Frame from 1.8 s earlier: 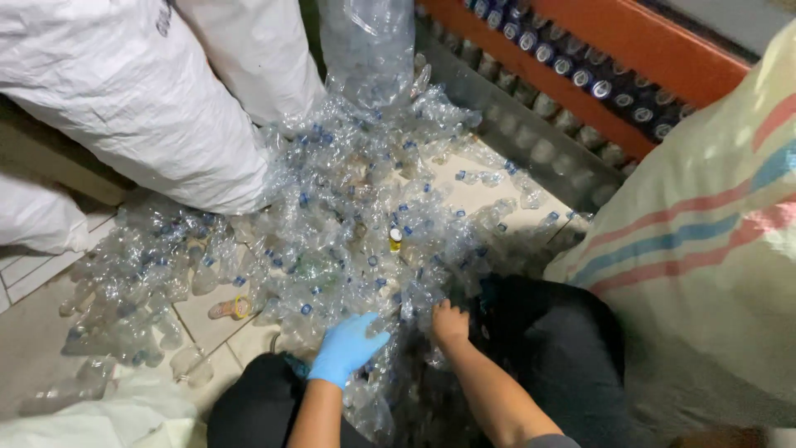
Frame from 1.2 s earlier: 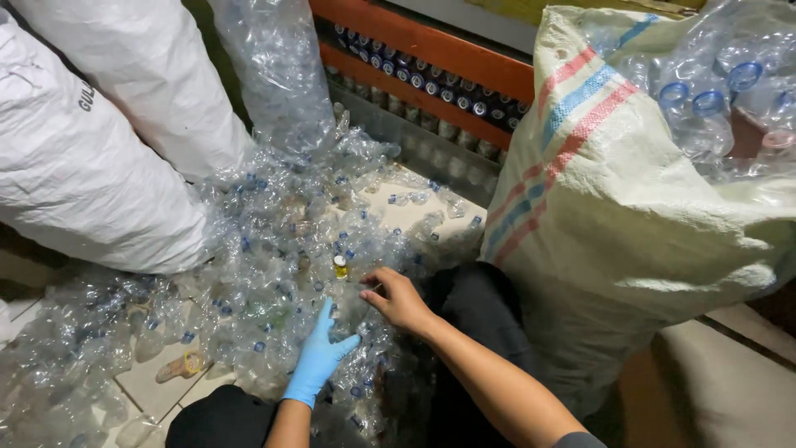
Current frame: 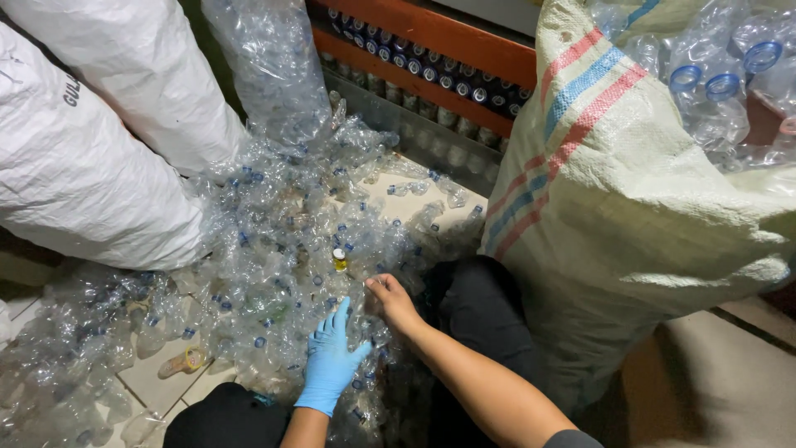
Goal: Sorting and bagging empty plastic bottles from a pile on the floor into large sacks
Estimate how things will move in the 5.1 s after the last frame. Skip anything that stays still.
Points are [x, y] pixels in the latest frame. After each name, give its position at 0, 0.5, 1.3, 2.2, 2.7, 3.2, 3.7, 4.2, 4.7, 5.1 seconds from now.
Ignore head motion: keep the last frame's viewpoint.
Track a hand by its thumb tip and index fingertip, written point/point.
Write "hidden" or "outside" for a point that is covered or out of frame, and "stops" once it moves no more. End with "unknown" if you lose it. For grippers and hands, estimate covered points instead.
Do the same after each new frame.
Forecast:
clear plastic bottle: [366, 317] [365, 314] [340, 296] [270, 332] outside outside outside stops
left hand: [369, 346]/[345, 299] [365, 338]/[345, 311] [348, 316]/[321, 301] [249, 370]/[241, 345] outside outside outside [294, 292]/[279, 270] [318, 306]/[308, 298] [313, 312]/[305, 301]
right hand: [370, 282]/[370, 285] [364, 287]/[364, 285] [353, 293]/[349, 266] [350, 280]/[337, 262] [356, 243]/[350, 267] [373, 241]/[358, 236] [365, 283]/[357, 281] [364, 310]/[360, 304] [381, 341]/[380, 329] [384, 339]/[383, 315]

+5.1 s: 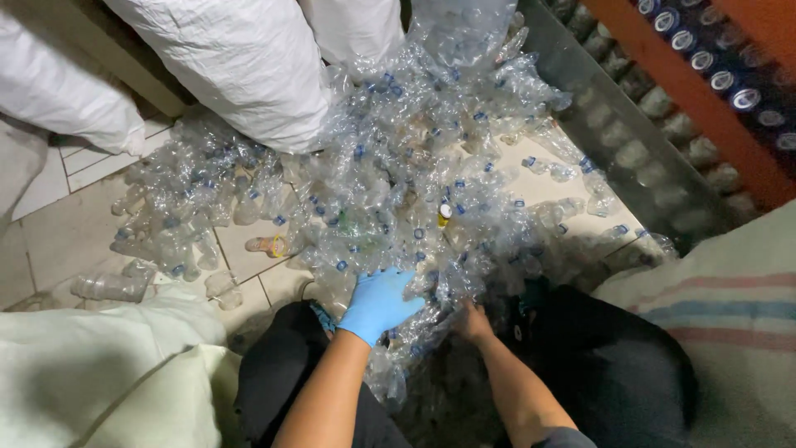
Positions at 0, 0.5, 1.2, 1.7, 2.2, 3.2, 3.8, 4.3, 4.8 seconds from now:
clear plastic bottle: hidden [451, 291] [479, 297] [467, 301] [467, 305] outside [145, 407] hidden hidden
small pale yellow sack: [174, 404] [174, 404] [174, 404] [174, 404] [174, 404] [174, 404] [231, 414] outside outside
left hand: [421, 299]/[411, 276] [425, 297]/[412, 275] [448, 304]/[449, 281] [468, 335]/[467, 315] [466, 334]/[456, 316] outside [135, 445]/[124, 444] outside outside
right hand: [454, 325]/[463, 299] [455, 307]/[458, 295] [502, 295]/[503, 252] [477, 305]/[474, 262] [480, 306]/[474, 256] [481, 251]/[464, 241] outside outside [315, 394]/[306, 384]

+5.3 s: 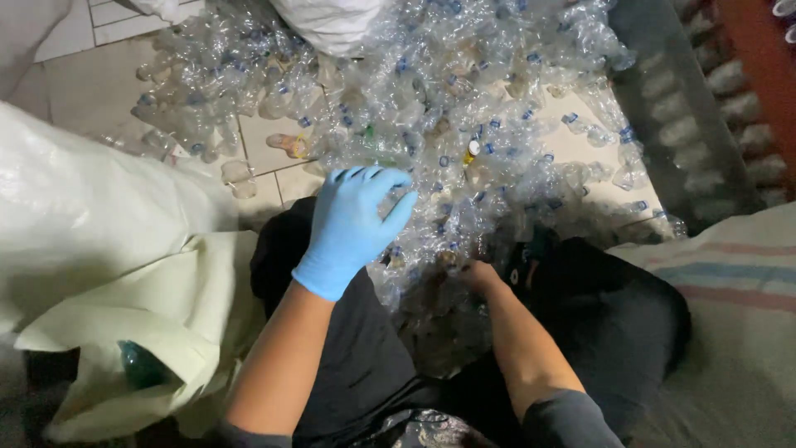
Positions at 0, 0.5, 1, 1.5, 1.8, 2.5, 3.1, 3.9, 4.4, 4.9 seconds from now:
clear bottle with blue neck ring: hidden hidden [469, 212] [496, 220] [509, 219] [502, 243] [477, 226] [34, 415] [82, 409] outside
left hand: [410, 200]/[403, 191] [439, 189]/[434, 179] [441, 212]/[435, 185] [462, 235]/[449, 205] [481, 246]/[463, 179] [490, 255]/[481, 263] [465, 242]/[452, 235] [91, 408]/[63, 407] [117, 390]/[50, 367] [281, 298]/[261, 266]
right hand: [459, 271]/[462, 268] [442, 288]/[457, 269] [459, 226]/[475, 216] [508, 211]/[514, 208] [519, 213]/[527, 208] [507, 256]/[505, 227] [511, 235]/[515, 189] [499, 203]/[487, 193] [502, 211]/[491, 198] [495, 234]/[491, 214]

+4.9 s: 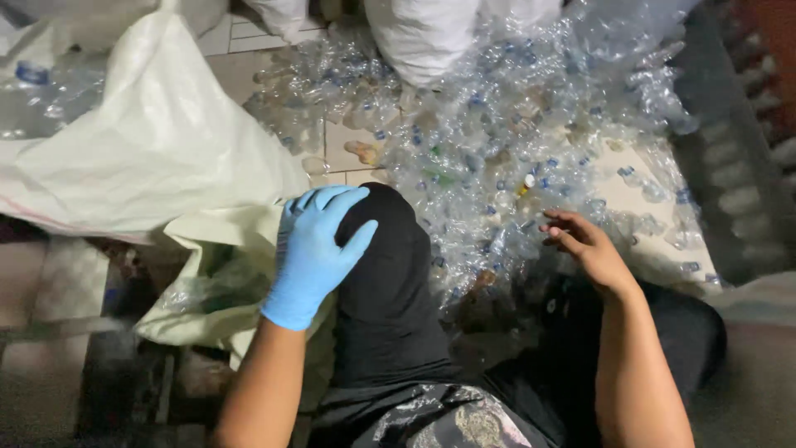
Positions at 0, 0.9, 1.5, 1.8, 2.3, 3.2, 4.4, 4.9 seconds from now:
clear bottle with blue neck ring: hidden hidden hidden [521, 197] [545, 175] [529, 179] [518, 220] [521, 218]
left hand: [377, 223]/[369, 194] [490, 285]/[492, 267] [504, 252]/[503, 247] [524, 187]/[517, 190] [524, 170]/[527, 173] [524, 165]/[517, 169] [497, 230]/[494, 218] [516, 233]/[505, 212]
right hand: [547, 228]/[544, 214] [553, 215]/[557, 208] [553, 217]/[557, 209] [564, 212]/[572, 195] [595, 188]/[602, 175] [539, 211]/[561, 177] [525, 234]/[529, 203] [531, 232]/[534, 198]

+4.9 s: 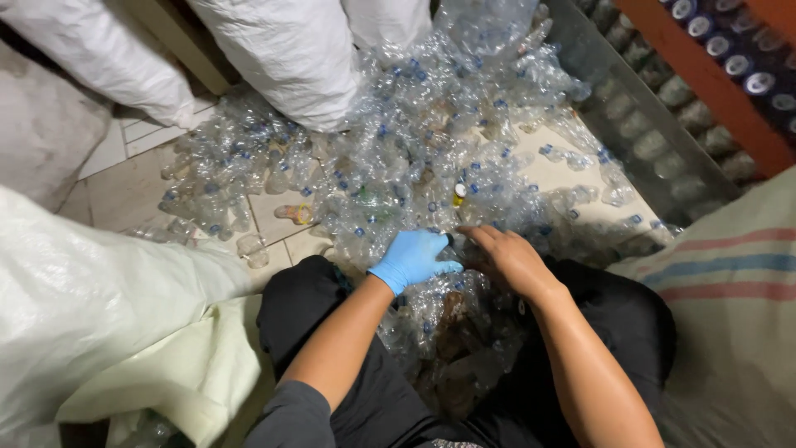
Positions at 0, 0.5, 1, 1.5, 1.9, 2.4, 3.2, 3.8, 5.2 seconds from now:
clear bottle with blue neck ring: [458, 250] [369, 275] [122, 424] [144, 414] hidden hidden hidden hidden hidden
clear bottle with blue neck ring: hidden hidden hidden hidden hidden hidden hidden [448, 247] [462, 260]
left hand: [457, 266]/[443, 246] [360, 302]/[344, 279] [133, 440]/[79, 445] [149, 436]/[92, 421] [151, 435]/[98, 418] [376, 199]/[368, 174] [397, 186]/[395, 170] [423, 230]/[417, 192] [435, 261]/[439, 266]
right hand: [468, 266]/[460, 231] [458, 272]/[454, 215] [464, 256]/[458, 233] [457, 258]/[451, 239] [457, 283]/[455, 258] [454, 299]/[453, 287] [438, 316]/[431, 296] [459, 235]/[461, 236] [487, 237]/[492, 262]

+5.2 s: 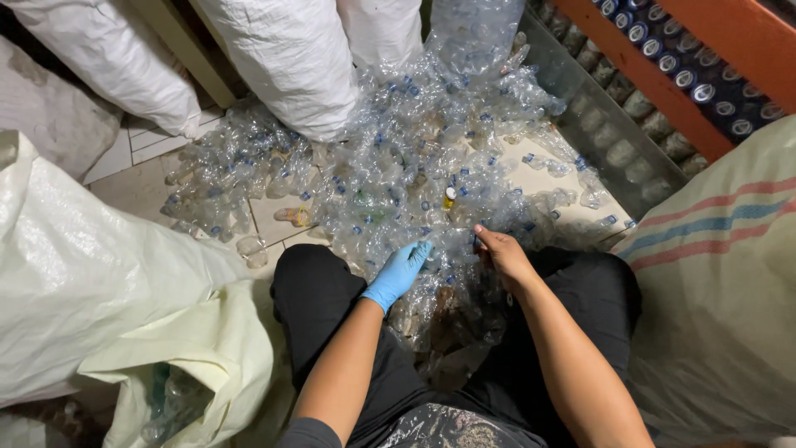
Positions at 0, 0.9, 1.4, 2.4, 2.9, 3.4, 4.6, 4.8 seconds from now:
clear bottle with blue neck ring: [453, 246] [446, 247] [431, 238] [115, 391] hidden hidden hidden hidden
crumpled clear plastic bottle: hidden hidden hidden hidden hidden hidden [390, 275] [425, 261]
left hand: [429, 245]/[432, 253] [440, 261]/[431, 236] [427, 256]/[414, 224] [133, 413]/[89, 391] [135, 386]/[101, 369] [367, 192]/[366, 173] [391, 182]/[392, 172] [412, 211]/[413, 193]
right hand: [475, 225]/[480, 249] [459, 250]/[464, 231] [461, 246]/[471, 212] [453, 264]/[449, 249] [455, 283]/[447, 266] [439, 307]/[441, 301] [408, 283]/[404, 275] [442, 262]/[443, 252]

